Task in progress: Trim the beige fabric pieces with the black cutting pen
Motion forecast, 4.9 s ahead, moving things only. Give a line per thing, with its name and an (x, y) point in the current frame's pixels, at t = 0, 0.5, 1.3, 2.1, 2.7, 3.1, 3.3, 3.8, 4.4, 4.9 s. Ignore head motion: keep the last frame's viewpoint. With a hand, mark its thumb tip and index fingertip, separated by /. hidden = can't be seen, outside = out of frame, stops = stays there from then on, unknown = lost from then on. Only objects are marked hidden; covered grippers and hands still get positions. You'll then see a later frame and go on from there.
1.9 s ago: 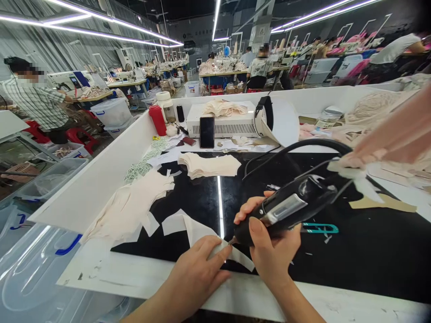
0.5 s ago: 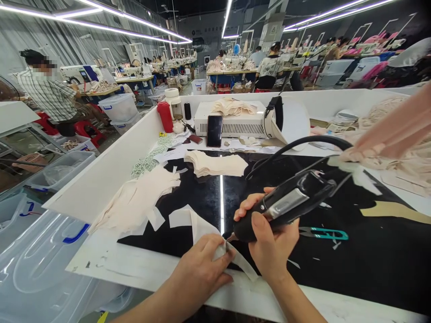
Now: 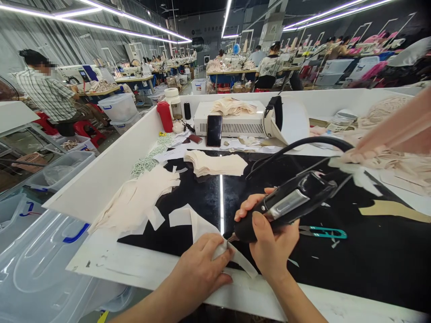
black cutting pen: (284, 203) (311, 197) (312, 223) (312, 223) (311, 224) (310, 223) (309, 218) (295, 210) (288, 203) (301, 221)
beige fabric piece: (205, 228) (214, 231) (205, 232) (202, 234) (201, 233) (199, 234) (197, 234) (198, 235) (199, 234) (205, 251)
left hand: (231, 283)/(234, 251) (201, 244)/(219, 236) (207, 243)/(218, 233) (227, 263)/(233, 256) (224, 259)/(231, 252) (224, 258)/(232, 253) (223, 258)/(232, 253) (223, 258)/(233, 254) (222, 257)/(232, 253) (240, 288)/(237, 263)
right hand: (251, 208)/(268, 195) (269, 201)/(284, 185) (269, 231)/(280, 208) (269, 231)/(280, 206) (268, 230)/(279, 207) (268, 231)/(280, 207) (269, 223)/(282, 200) (260, 216)/(273, 197) (251, 207)/(266, 190) (261, 228)/(276, 204)

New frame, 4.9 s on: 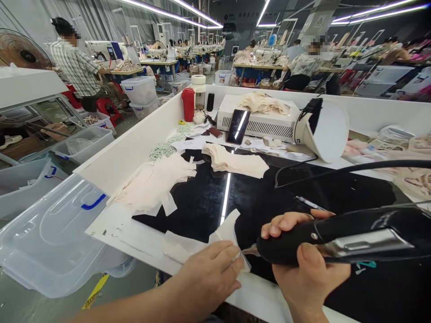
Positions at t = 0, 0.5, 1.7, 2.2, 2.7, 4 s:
black cutting pen: (350, 240) (358, 241) (327, 221) (331, 221) (338, 223) (330, 207)
beige fabric piece: (213, 244) (224, 244) (226, 244) (234, 257) (222, 260) (212, 260)
left hand: (245, 286)/(245, 263) (230, 257)/(235, 250) (230, 258)/(237, 252) (238, 276)/(241, 252) (227, 235)/(231, 233) (220, 255)/(231, 242)
right hand: (296, 236)/(314, 214) (296, 237)/(312, 215) (283, 217)/(301, 202) (283, 221)/(301, 203) (282, 221)/(300, 204) (271, 208)/(288, 198)

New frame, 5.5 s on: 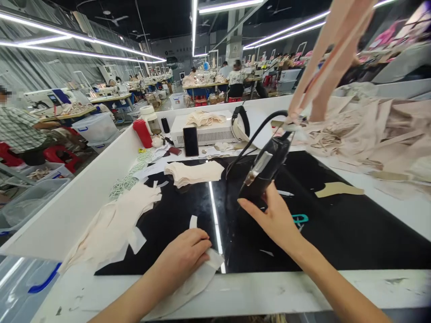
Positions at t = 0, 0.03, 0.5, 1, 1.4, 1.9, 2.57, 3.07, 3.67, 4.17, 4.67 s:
black cutting pen: (264, 168) (265, 167) (297, 173) stops
beige fabric piece: (197, 280) (197, 279) (197, 273) (192, 284) (200, 294) (198, 296) (194, 292) (193, 294) (194, 297) (193, 295) (192, 294)
teal thread snips: (300, 219) (300, 219) (281, 220) (302, 242) (243, 268) (242, 262) (240, 294) (233, 293) (225, 292) (223, 290) (221, 288)
left hand: (208, 251)/(211, 249) (208, 251)/(211, 251) (203, 245)/(208, 247) (206, 251)/(203, 258) (215, 264)/(211, 270) (210, 275)/(198, 272) (203, 267)/(192, 264) (200, 273)/(192, 267) stops
right hand: (241, 198)/(247, 184) (243, 200)/(246, 186) (289, 226)/(280, 214) (299, 250)/(304, 255) (223, 275)/(224, 270) (219, 262)/(223, 276) (236, 270)/(221, 280) unknown

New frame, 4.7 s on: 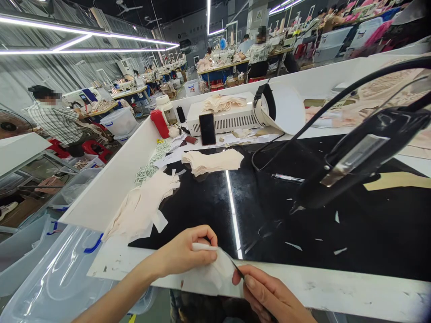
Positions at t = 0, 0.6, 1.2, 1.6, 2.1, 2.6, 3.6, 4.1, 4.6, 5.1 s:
beige fabric piece: (212, 275) (215, 281) (212, 279) (210, 278) (213, 279) (215, 281) (213, 286) (216, 289) stops
left hand: (219, 257)/(211, 251) (222, 262)/(213, 255) (218, 261)/(211, 255) (218, 261)/(210, 255) (219, 262)/(212, 256) (222, 262)/(215, 258) (230, 271)/(222, 269) (230, 274)/(224, 271) (231, 278)/(226, 275) (229, 277)/(225, 274)
right hand: (244, 272)/(231, 288) (248, 276)/(235, 292) (243, 273)/(234, 292) (240, 272)/(229, 290) (244, 273)/(234, 294) (246, 273)/(233, 294) (239, 279)/(227, 286) unknown

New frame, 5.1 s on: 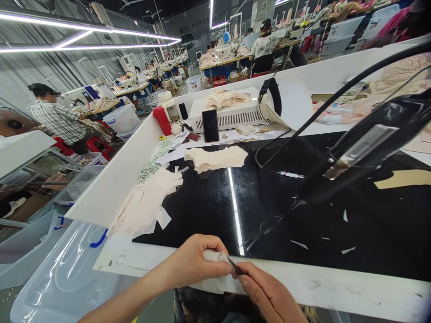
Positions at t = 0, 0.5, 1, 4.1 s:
beige fabric piece: (215, 284) (216, 286) (218, 287) (208, 211)
left hand: (231, 271)/(227, 268) (234, 275)/(228, 270) (237, 276)/(232, 272) (195, 201)/(193, 201)
right hand: (238, 272)/(230, 281) (239, 272)/(225, 269) (241, 272)/(230, 281) unknown

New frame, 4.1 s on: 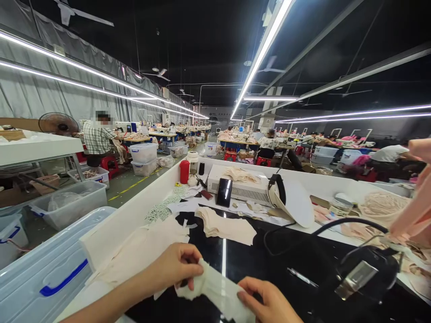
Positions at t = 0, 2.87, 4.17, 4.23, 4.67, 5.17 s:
beige fabric piece: (218, 290) outside outside outside outside (216, 303)
left hand: (208, 270)/(202, 269) (222, 319)/(217, 306) (223, 319)/outside outside outside (197, 319)/(185, 317)

